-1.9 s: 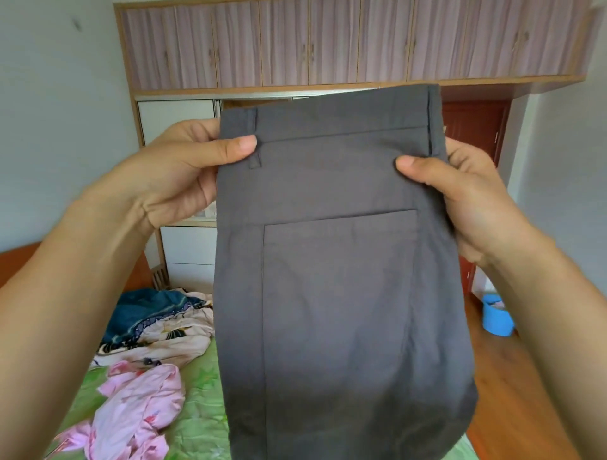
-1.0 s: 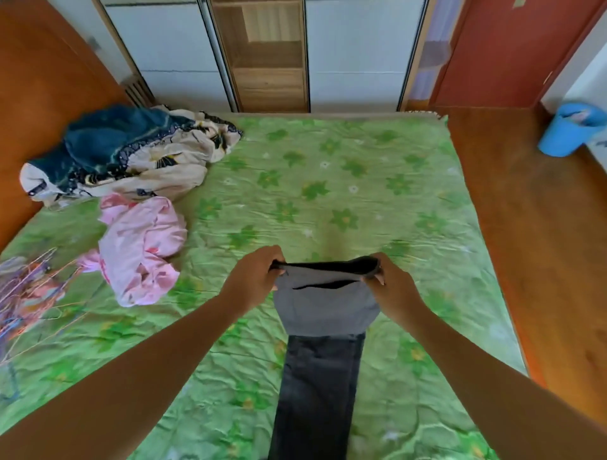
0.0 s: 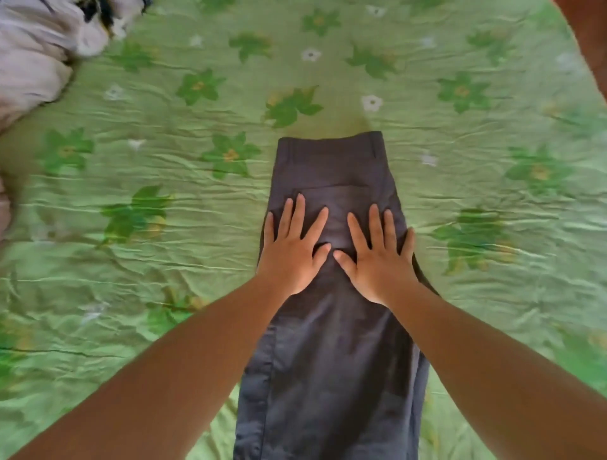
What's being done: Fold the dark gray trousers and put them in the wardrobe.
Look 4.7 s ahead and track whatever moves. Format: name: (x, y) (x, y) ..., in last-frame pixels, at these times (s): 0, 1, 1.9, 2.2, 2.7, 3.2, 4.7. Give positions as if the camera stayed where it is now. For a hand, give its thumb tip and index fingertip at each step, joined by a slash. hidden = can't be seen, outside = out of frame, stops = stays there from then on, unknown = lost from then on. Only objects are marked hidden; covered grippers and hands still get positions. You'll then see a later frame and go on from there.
dark gray trousers: (336, 308) (336, 308) outside outside outside (331, 407) (336, 389)
left hand: (327, 245)/(322, 209) outside outside outside outside outside outside
right hand: (338, 250)/(354, 214) outside outside outside outside outside outside

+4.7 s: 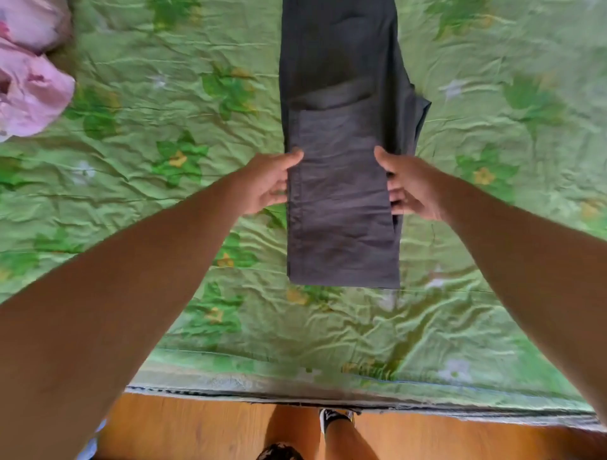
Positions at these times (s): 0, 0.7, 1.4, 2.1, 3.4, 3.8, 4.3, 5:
dark gray trousers: (344, 142) (345, 166) (345, 166) (345, 166) (354, 126) (352, 142) (353, 163) (353, 134)
left hand: (306, 156)/(303, 161) (305, 277)/(308, 287) (325, 191)/(318, 165) (323, 113)/(313, 91) outside (335, 66)/(329, 35) (316, 155)/(301, 114) (326, 67)/(314, 82)
right hand: (369, 151)/(364, 174) (379, 281)/(378, 288) (345, 195)/(349, 169) (365, 107)/(373, 90) outside (359, 77)/(367, 48) (358, 159)/(365, 126) (377, 70)/(379, 82)

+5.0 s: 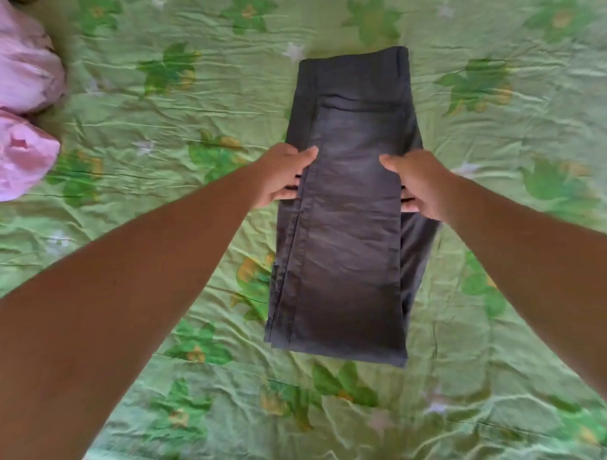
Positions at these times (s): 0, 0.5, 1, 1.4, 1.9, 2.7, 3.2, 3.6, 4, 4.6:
dark gray trousers: (351, 209) (350, 211) (348, 230) (346, 232) (344, 226) (346, 227) stops
left hand: (318, 150)/(307, 159) (294, 331)/(291, 306) (298, 326)/(293, 323) (306, 231)/(295, 207) (305, 210)/(291, 193) (305, 211)/(290, 193) (304, 212)/(290, 193) (305, 212)/(290, 194) (304, 213)/(291, 194) (291, 219)/(283, 219)
right hand: (375, 156)/(379, 163) (379, 341)/(371, 327) (381, 315)/(384, 324) (440, 263)/(435, 231) (430, 234)/(428, 229) (427, 250)/(425, 219) (425, 218)/(435, 226) (424, 234)/(414, 238) (451, 251)/(449, 214) (461, 242)/(453, 230)

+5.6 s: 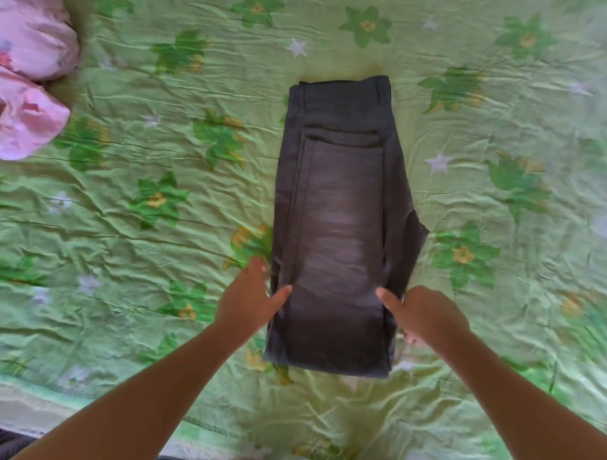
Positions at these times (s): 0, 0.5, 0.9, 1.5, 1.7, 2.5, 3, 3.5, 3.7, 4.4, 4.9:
dark gray trousers: (339, 230) (339, 235) (340, 217) (340, 211) (340, 211) (338, 216) (344, 192) (344, 195) (345, 200) (353, 242) (345, 241)
left hand: (287, 287)/(264, 271) (315, 178)/(309, 179) (300, 127)/(294, 128) (315, 224)/(311, 191) (308, 292)/(306, 252) (266, 289)/(283, 274) (282, 200)/(287, 203) (285, 219)/(291, 211) (286, 222)/(292, 214) (293, 220)/(292, 206) (311, 276)/(304, 242)
right hand: (380, 289)/(407, 317) (362, 182)/(371, 186) (363, 121)/(371, 122) (338, 232)/(351, 199) (336, 304)/(341, 262) (398, 311)/(377, 292) (393, 196)/(383, 215) (391, 226)/(381, 223) (390, 228)/(377, 225) (398, 238)/(396, 216) (347, 278)/(356, 243)

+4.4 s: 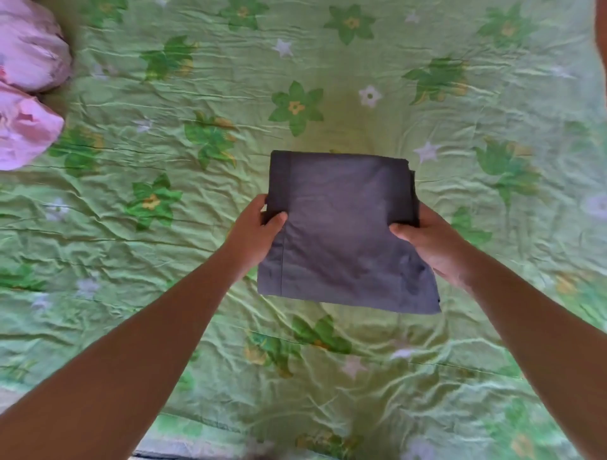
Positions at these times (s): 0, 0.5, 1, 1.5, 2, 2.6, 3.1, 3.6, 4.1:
dark gray trousers: (345, 232) (338, 232) (338, 232) (338, 242) (364, 157) (346, 235) (346, 235) (351, 238) (385, 225)
left hand: (285, 214)/(283, 200) (306, 270)/(298, 237) (317, 204)/(312, 172) (295, 193)/(296, 179) (288, 219)/(302, 186) (324, 238)/(326, 202) (325, 215)/(324, 182) (301, 237)/(292, 214) (322, 227)/(322, 171)
right hand: (389, 227)/(386, 205) (342, 270)/(350, 236) (338, 196)/(348, 165) (371, 201)/(374, 184) (415, 227)/(412, 193) (338, 231)/(354, 196) (356, 212)/(367, 179) (380, 245)/(392, 224) (425, 233)/(426, 185)

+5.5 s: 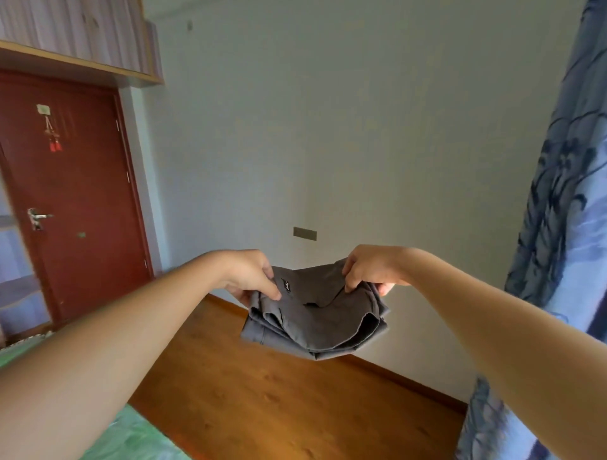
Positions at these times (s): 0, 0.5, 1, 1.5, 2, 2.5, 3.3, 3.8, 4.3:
dark gray trousers: (318, 308) (347, 275) (305, 254) (240, 222) (204, 206) (153, 205) (61, 209) outside outside
left hand: (277, 297)/(274, 284) (324, 266)/(312, 255) (287, 250)/(278, 244) (224, 221)/(220, 222) (190, 206)/(184, 208) (138, 206)/(130, 207) (46, 211)/(35, 213) outside outside
right hand: (348, 288)/(347, 283) (366, 261)/(364, 259) (319, 240)/(318, 237) (248, 212)/(244, 212) (208, 196)/(203, 197) (155, 196)/(149, 195) (61, 203)/(52, 203) outside outside

